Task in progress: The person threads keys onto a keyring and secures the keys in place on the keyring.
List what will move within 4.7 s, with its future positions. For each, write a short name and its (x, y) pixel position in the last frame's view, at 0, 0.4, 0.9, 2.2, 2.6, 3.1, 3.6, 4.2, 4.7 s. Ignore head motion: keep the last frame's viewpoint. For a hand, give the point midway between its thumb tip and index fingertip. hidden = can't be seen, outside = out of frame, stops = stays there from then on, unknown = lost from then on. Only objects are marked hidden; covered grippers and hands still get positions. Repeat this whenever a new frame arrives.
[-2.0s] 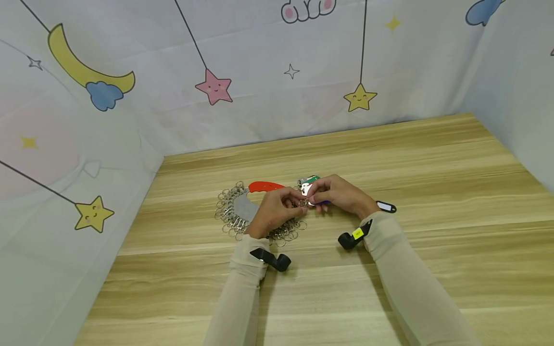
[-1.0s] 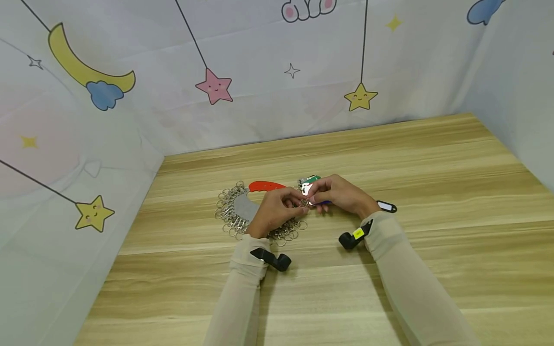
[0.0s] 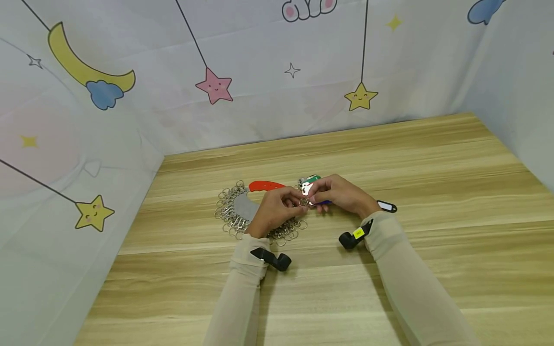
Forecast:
key with black tag: (386, 207) (386, 207) (386, 207) (386, 207) (386, 207) (386, 207) (379, 204) (374, 160) (353, 181)
left hand: (301, 204) (301, 203) (301, 203) (304, 207) (298, 222) (301, 215) (304, 208) stops
right hand: (305, 199) (305, 200) (305, 199) (309, 201) (314, 196) (374, 199) (370, 200) (354, 154) (310, 199)

